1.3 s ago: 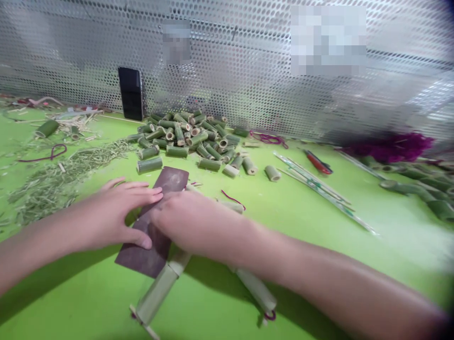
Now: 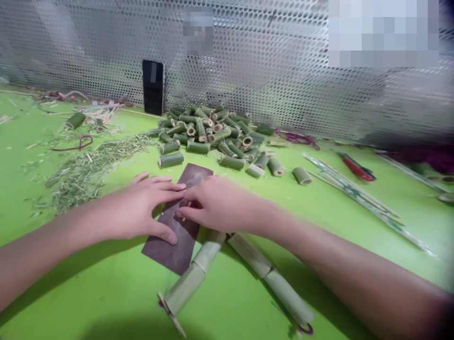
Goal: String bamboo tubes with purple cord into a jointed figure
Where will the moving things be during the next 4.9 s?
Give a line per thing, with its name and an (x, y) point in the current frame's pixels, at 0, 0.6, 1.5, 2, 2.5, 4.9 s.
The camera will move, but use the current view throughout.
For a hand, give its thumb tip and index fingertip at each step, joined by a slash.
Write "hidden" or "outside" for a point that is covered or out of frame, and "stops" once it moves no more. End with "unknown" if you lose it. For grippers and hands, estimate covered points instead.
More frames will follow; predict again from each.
left hand: (179, 239)/(188, 195) (181, 240)/(187, 191) (174, 245)/(186, 189) (169, 239)/(184, 188) (174, 242)/(186, 192) unknown
right hand: (178, 208)/(191, 216) (181, 215)/(192, 224) (180, 214)/(190, 221) (184, 214)/(192, 223) (177, 206)/(181, 213) (185, 210)/(193, 219)

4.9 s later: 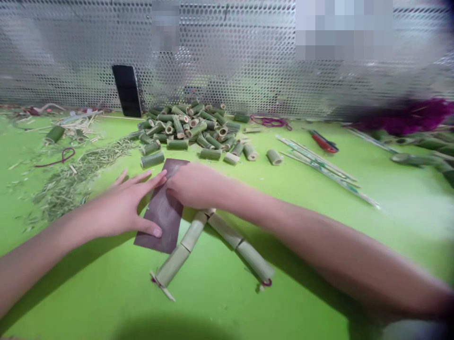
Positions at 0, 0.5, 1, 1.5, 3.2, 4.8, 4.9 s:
short thin bamboo stick: hidden hidden hidden hidden hidden (324, 290) (326, 305)
right hand: (171, 204)/(179, 212) (169, 206)/(179, 214) (170, 208)/(178, 218) (170, 211)/(177, 217) (173, 208)/(182, 216) (306, 324)/(319, 313) (324, 334)/(344, 320)

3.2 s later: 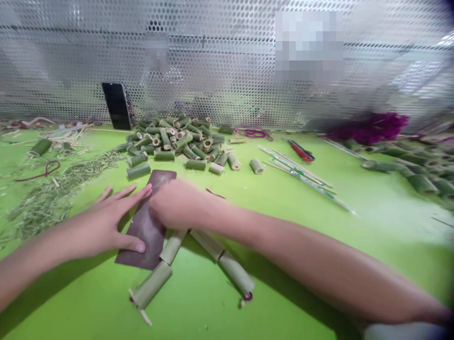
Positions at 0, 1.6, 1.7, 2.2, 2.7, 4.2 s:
short thin bamboo stick: hidden (278, 291) (280, 306) (263, 273) (197, 253) (184, 242)
red and black utility knife: (301, 151) (301, 151) (301, 151) (301, 151) (304, 149) (283, 190)
left hand: (143, 240)/(149, 184) outside/(277, 277) outside/(299, 283) (258, 281)/(277, 251) (194, 264)/(200, 239) (182, 255)/(188, 240)
right hand: (157, 217)/(166, 225) (261, 327)/(279, 317) (277, 336)/(301, 321) (266, 223)/(259, 225) (307, 144)/(313, 138) (281, 197)/(276, 190)

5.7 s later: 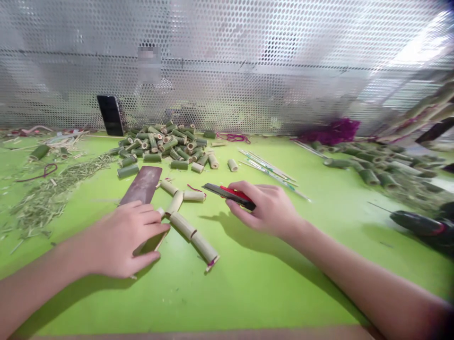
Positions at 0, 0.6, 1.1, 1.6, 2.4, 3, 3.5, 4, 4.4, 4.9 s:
short thin bamboo stick: (161, 242) (164, 243) (171, 264) (172, 264) (174, 257) (181, 249) (177, 251) (178, 252) (173, 250) (173, 250)
red and black utility knife: (233, 195) (205, 251) (206, 243) (225, 213) (242, 236) (224, 222) (210, 245) (194, 247) (212, 249) (215, 230)
left hand: (159, 248)/(169, 232) (163, 256)/(166, 239) (172, 281)/(168, 260) (176, 285)/(169, 262) (174, 272)/(171, 256) (187, 264)/(183, 245) (183, 264)/(177, 245) (182, 268)/(182, 238) (174, 257)/(177, 241) (173, 256)/(172, 245)
right hand: (230, 198)/(229, 193) (201, 262)/(202, 245) (204, 246)/(206, 235) (217, 218)/(217, 213) (222, 240)/(228, 234) (219, 232)/(224, 235) (215, 246)/(214, 249) (199, 251)/(202, 255) (230, 255)/(208, 247) (223, 232)/(210, 233)

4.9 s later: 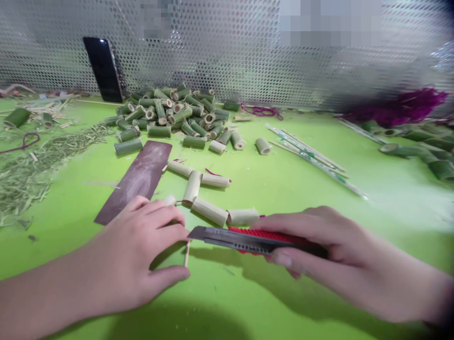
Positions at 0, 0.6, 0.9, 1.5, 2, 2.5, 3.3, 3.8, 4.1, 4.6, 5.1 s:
red and black utility knife: (255, 242) (232, 261) (225, 258) (224, 262) (224, 259) (222, 262) (214, 256) (214, 255) (232, 254) stops
left hand: (187, 263)/(184, 246) (191, 268)/(192, 246) (194, 273)/(192, 246) (194, 291)/(199, 224) (192, 271)/(195, 249) (196, 292)/(196, 232) (199, 301)/(200, 214) (196, 303)/(200, 214) (197, 309)/(200, 214) (198, 309)/(201, 215) (192, 299)/(199, 211)
right hand: (267, 246)/(241, 240) (247, 260)/(227, 253) (244, 261)/(224, 253) (248, 263)/(227, 260) (238, 259)/(227, 259) (242, 263)/(229, 264) (248, 261)/(225, 262) (239, 259)/(221, 257) (254, 257)/(232, 253) (258, 262)/(232, 257) (263, 265)/(233, 255)

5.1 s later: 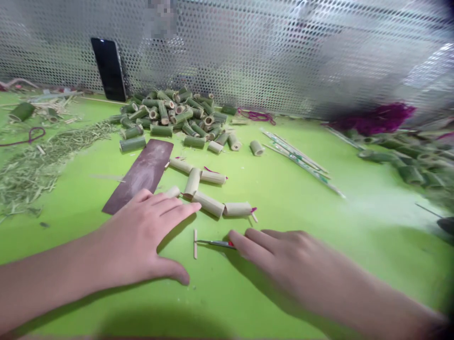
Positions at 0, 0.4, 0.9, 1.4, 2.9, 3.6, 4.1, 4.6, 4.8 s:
short thin bamboo stick: (195, 244) (185, 241) (179, 240) (183, 240) (188, 242) stops
red and black utility knife: (229, 245) (207, 241) (196, 239) (205, 238) (202, 235) (197, 237) stops
left hand: (192, 279)/(198, 204) (195, 283)/(198, 206) (193, 281)/(195, 205) (192, 277)/(196, 204) (195, 254)/(188, 231) stops
right hand: (254, 251)/(228, 243) (233, 249)/(211, 238) (224, 247)/(202, 235) (235, 248)/(210, 236) (208, 241)/(212, 242) (214, 238)/(207, 242) (213, 236)/(208, 244) (212, 236)/(207, 242) (212, 236)/(206, 239)

